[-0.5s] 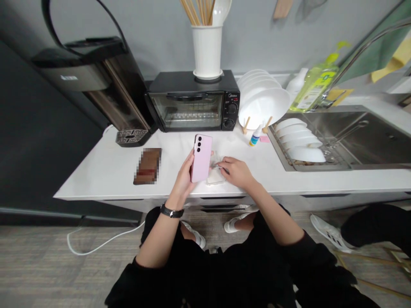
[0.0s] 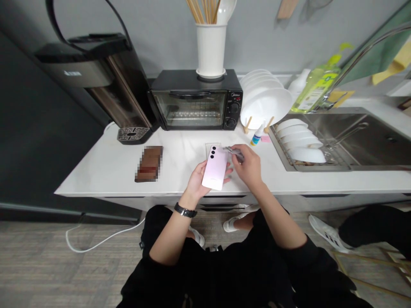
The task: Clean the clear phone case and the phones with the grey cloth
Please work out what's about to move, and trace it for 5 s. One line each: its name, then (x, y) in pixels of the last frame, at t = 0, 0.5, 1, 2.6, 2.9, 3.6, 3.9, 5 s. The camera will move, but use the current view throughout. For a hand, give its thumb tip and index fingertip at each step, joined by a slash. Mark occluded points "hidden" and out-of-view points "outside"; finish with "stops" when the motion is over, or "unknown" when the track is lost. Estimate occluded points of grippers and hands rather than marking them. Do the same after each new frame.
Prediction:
grey cloth: (233, 154) (209, 166) (224, 159) (208, 162) (206, 181) (218, 151) (206, 170) (210, 165)
right hand: (234, 154)/(230, 148) (211, 174)/(202, 168) (226, 166)/(218, 157) (209, 169)/(203, 162) (209, 188)/(204, 180) (217, 156)/(215, 149) (207, 178)/(201, 170) (212, 171)/(205, 163)

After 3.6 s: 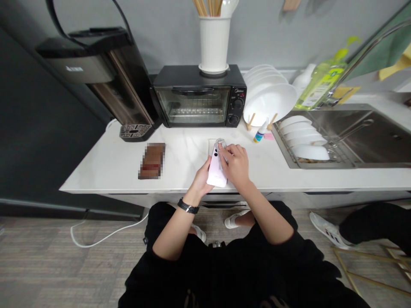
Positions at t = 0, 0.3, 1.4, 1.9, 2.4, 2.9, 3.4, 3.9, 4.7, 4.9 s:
grey cloth: (222, 148) (209, 167) (213, 162) (222, 169) (217, 156) (218, 174) (221, 149) (212, 180) (219, 157) (213, 172)
right hand: (221, 153)/(218, 145) (211, 174)/(204, 167) (215, 167)/(208, 160) (225, 177)/(219, 169) (218, 160)/(212, 153) (219, 179)/(213, 172) (220, 154)/(217, 147) (212, 183)/(205, 176) (217, 161)/(211, 154) (212, 175)/(206, 169)

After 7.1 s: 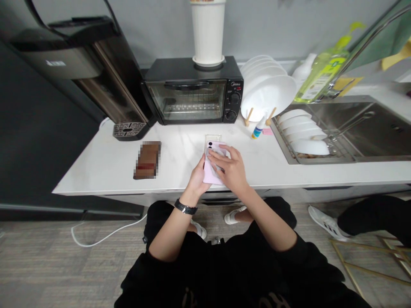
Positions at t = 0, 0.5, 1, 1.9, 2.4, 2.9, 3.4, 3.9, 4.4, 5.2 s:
pink smartphone: (215, 163) (212, 161) (214, 165) (214, 162) (214, 166) (214, 161) (216, 164) (216, 162) (219, 168) (227, 158)
grey cloth: (213, 157) (220, 173) (216, 148) (223, 161) (217, 149) (209, 177) (224, 152) (212, 176) (234, 153) (246, 157)
left hand: (206, 156)/(216, 151) (203, 155)/(219, 151) (207, 156)/(217, 154) (205, 155)/(216, 151) (207, 156)/(216, 152) (206, 155)/(223, 154) (209, 155)/(220, 154) (209, 155)/(222, 156) (214, 157)/(227, 158) (224, 162)/(221, 157)
right hand: (212, 164)/(205, 157) (221, 178)/(213, 172) (215, 153)/(209, 146) (224, 167)/(217, 160) (215, 154)/(208, 146) (212, 185)/(203, 180) (222, 158)/(218, 149) (212, 181)/(202, 171) (231, 157)/(228, 146) (244, 151)/(242, 147)

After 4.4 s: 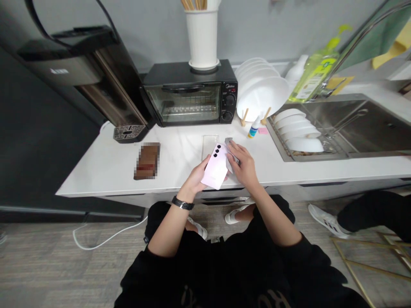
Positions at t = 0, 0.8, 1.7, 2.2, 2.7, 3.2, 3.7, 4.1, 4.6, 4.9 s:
pink smartphone: (216, 167) (223, 157) (224, 162) stops
grey cloth: (230, 152) (242, 155) (242, 152) (232, 157) (234, 157) (221, 161) (235, 155) (233, 155) (217, 161) (239, 155)
left hand: (211, 156)/(223, 158) (220, 161)/(218, 156) (222, 166)/(222, 163) (223, 168)/(223, 163) (223, 167)/(225, 163) (220, 168)/(220, 169) (223, 168)/(225, 162) (222, 167)/(224, 162) (219, 168)/(220, 170) (222, 167)/(225, 161)
right hand: (227, 156)/(224, 145) (240, 149)/(238, 146) (246, 152)/(242, 144) (232, 160)/(227, 154) (235, 163)/(228, 154) (226, 166)/(217, 157) (238, 161)/(231, 152) (237, 161)/(229, 151) (225, 166)/(215, 158) (247, 158)/(237, 148)

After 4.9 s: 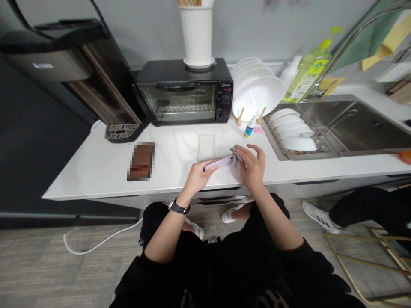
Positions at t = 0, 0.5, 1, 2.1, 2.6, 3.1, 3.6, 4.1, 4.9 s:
grey cloth: (236, 154) (206, 164) (238, 154) (238, 154) (206, 164) (239, 154) (207, 164) (236, 154) (208, 164)
left hand: (219, 166)/(221, 160) (211, 170)/(214, 174) (219, 166)/(221, 161) (219, 166)/(221, 161) (208, 172)/(211, 175) (219, 167)/(221, 160) (212, 170)/(213, 174) (219, 167)/(221, 160) (212, 170)/(212, 174)
right hand: (243, 157)/(233, 148) (212, 169)/(201, 161) (242, 157)/(234, 148) (244, 157)/(236, 147) (212, 170)/(201, 161) (243, 157)/(235, 148) (215, 169)/(205, 159) (241, 159)/(232, 149) (215, 169)/(204, 160)

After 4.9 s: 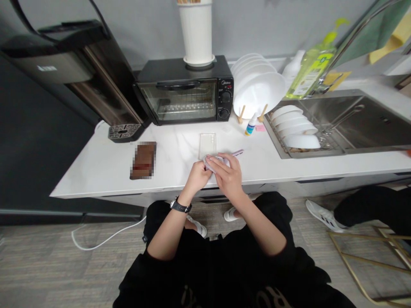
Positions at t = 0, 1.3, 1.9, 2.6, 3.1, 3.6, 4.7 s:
pink smartphone: (223, 159) (221, 161) (223, 159) (223, 161) (218, 158) (210, 155) (217, 159)
grey cloth: (209, 163) (233, 153) (204, 164) (239, 152) (235, 154) (224, 160) (212, 169)
left hand: (213, 168)/(213, 173) (220, 165)/(222, 159) (211, 169)/(213, 172) (220, 165)/(221, 159) (216, 160)/(212, 156) (218, 154)/(216, 151) (225, 165)/(228, 159)
right hand: (215, 167)/(205, 159) (237, 158)/(229, 149) (212, 169)/(202, 159) (245, 156)/(237, 147) (241, 156)/(234, 147) (231, 159)/(225, 154) (220, 174)/(208, 168)

